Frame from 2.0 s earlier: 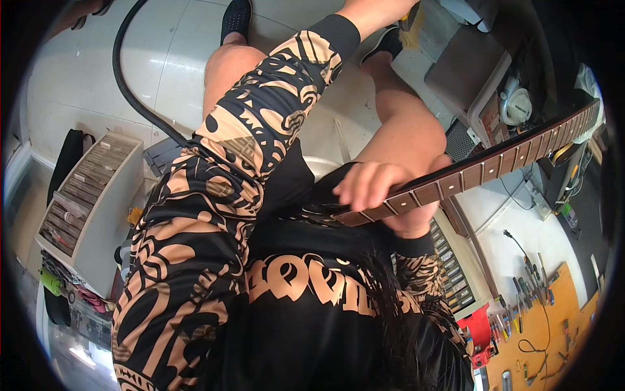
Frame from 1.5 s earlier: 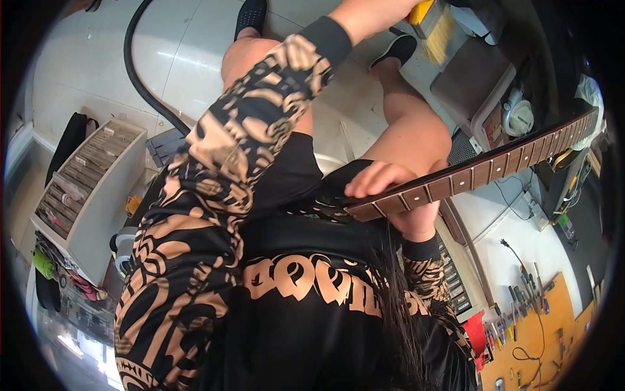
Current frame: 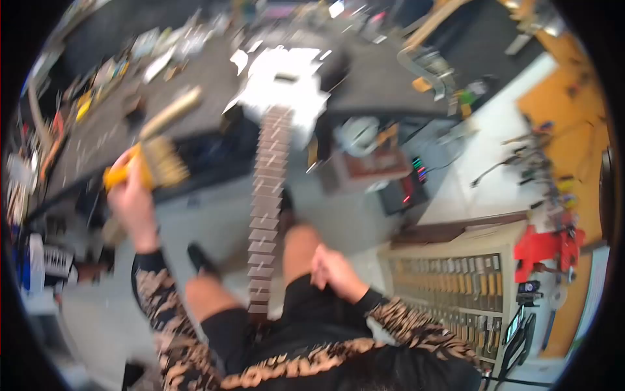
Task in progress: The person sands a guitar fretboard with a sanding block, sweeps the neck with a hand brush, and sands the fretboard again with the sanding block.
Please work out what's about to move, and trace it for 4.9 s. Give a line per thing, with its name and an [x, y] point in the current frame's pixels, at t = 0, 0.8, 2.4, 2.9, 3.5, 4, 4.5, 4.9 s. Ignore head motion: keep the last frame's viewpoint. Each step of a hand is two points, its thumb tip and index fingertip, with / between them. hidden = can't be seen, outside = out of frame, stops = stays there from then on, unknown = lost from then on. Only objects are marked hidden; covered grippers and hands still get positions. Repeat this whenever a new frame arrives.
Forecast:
yellow-handled brush: [148, 167] [102, 139] stops
black electric guitar with masking tape: [274, 132] [274, 132] [280, 125] [281, 120] [282, 114] [275, 120] [276, 128] [277, 131]
flat metal file bar: hidden hidden hidden hidden hidden [422, 58] [391, 76] [387, 80]
left hand: [132, 161]/[133, 152] [187, 230]/[186, 221] [251, 301]/[252, 289] unknown
right hand: [318, 250]/[314, 271] [322, 275]/[316, 271] [428, 124]/[417, 127] unknown

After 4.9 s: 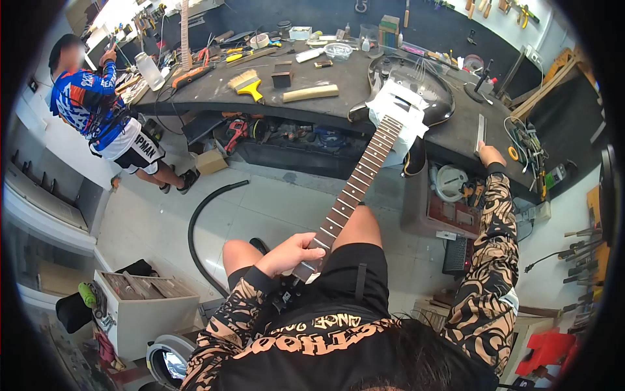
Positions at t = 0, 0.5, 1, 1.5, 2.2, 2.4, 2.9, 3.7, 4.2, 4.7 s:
flat metal file bar: [480, 134] [465, 118] [469, 119] [481, 133] stops
long tan sanding block: [311, 93] [311, 93] [311, 93] [311, 93] [311, 93] [311, 93] [314, 90] [350, 153] [357, 163] [353, 168]
left hand: [324, 252]/[328, 248] [326, 252]/[327, 251] [325, 249]/[327, 248] [324, 248]/[328, 249] [324, 247]/[328, 246] [302, 160]/[302, 146] [312, 94]/[308, 87] [356, 161]/[351, 149] [358, 175]/[353, 146] [356, 177]/[354, 148]
right hand: [479, 139]/[485, 153] [456, 129]/[464, 120] [457, 127]/[462, 122] [482, 146]/[485, 145] [370, 156]/[390, 142] [369, 158]/[384, 153] [373, 157]/[365, 147] [385, 147]/[379, 145] stops

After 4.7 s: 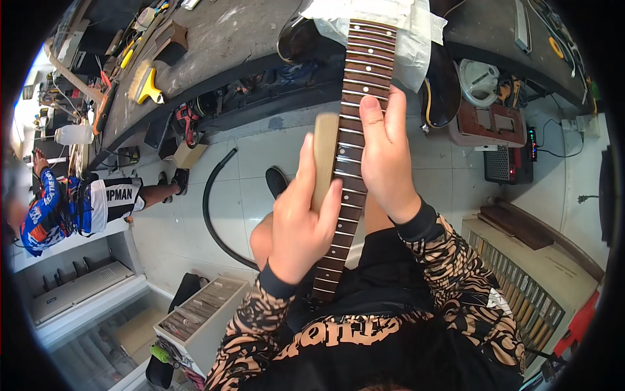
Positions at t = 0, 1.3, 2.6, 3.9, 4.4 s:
long tan sanding block: [323, 161] [318, 104] [328, 132] [332, 101] [333, 94]
left hand: [336, 171]/[308, 120] [335, 123]/[304, 78] [341, 150]/[313, 99] [347, 127]/[318, 77] [346, 123]/[318, 71]

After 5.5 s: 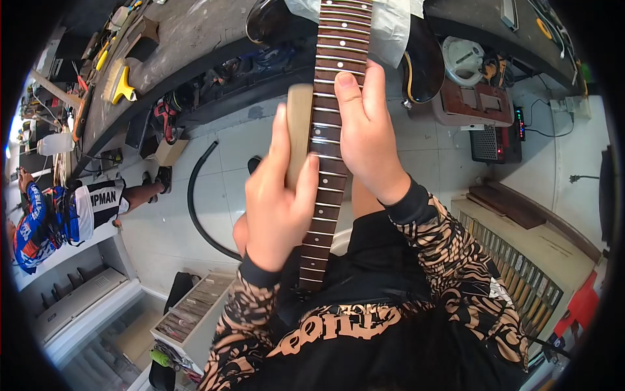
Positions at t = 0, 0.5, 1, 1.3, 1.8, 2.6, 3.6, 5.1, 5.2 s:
black electric guitar with masking tape: [344, 31] [344, 31] [343, 30] [342, 31] [340, 33] [338, 50] [338, 45] [345, 34] [344, 33]
long tan sanding block: [298, 135] [302, 85] [304, 60] [301, 89] [304, 56] [302, 65] [302, 95] [303, 85] [305, 65]
left hand: [313, 149]/[280, 95] [317, 108]/[285, 54] [319, 90]/[286, 41] [317, 113]/[285, 61] [320, 87]/[285, 37] [320, 101]/[289, 50] [317, 125]/[283, 71] [319, 111]/[288, 63] [320, 97]/[289, 50]

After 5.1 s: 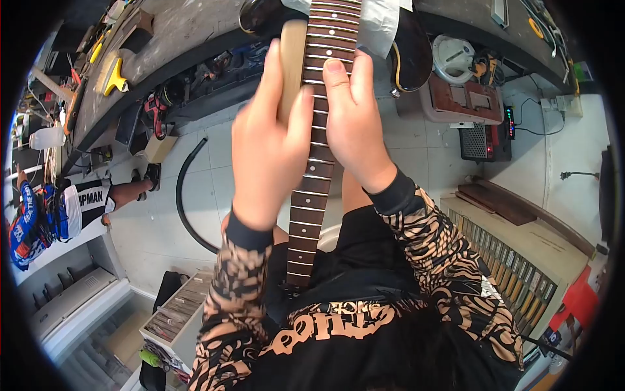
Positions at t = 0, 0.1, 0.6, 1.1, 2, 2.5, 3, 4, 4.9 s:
black electric guitar with masking tape: [333, 23] [332, 23] [330, 21] [331, 20] [329, 26] [332, 22] [333, 20] [329, 15] [326, 13]
long tan sanding block: [291, 71] [293, 52] [289, 79] [286, 132] [287, 110] [290, 82] [288, 92] [275, 10] [294, 9]
left hand: [306, 97]/[277, 51] [306, 83]/[278, 38] [303, 107]/[270, 56] [301, 142]/[267, 87] [300, 136]/[269, 87] [306, 109]/[273, 57] [303, 113]/[272, 60] [293, 31]/outside [309, 30]/outside
right hand: [335, 58]/[327, 49] [333, 58]/[326, 49] [333, 60]/[326, 52] [334, 60]/[328, 54] [333, 58]/[328, 54] [335, 59]/[331, 54] [334, 60]/[328, 51] [368, 61]/[363, 56] [341, 7]/outside

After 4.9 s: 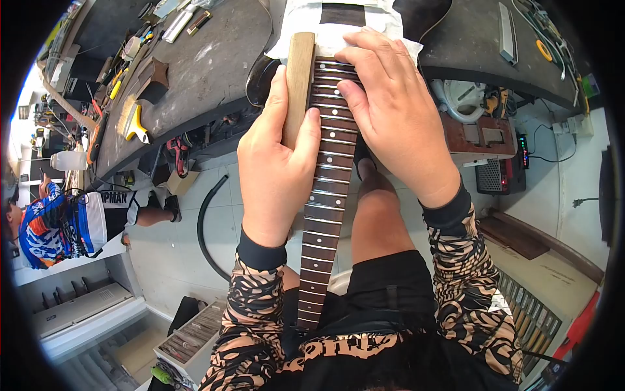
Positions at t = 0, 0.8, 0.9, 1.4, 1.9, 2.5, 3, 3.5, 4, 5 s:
long tan sanding block: [298, 88] [300, 81] [300, 80] [298, 89] [301, 77] [300, 82] [300, 69] [300, 75] [302, 74] [303, 64]
left hand: [314, 113]/[285, 68] [316, 103]/[287, 57] [316, 107]/[286, 61] [314, 114]/[283, 66] [315, 108]/[282, 55] [314, 111]/[282, 58] [316, 92]/[286, 46] [315, 104]/[286, 58] [319, 92]/[290, 47] [319, 89]/[289, 45]

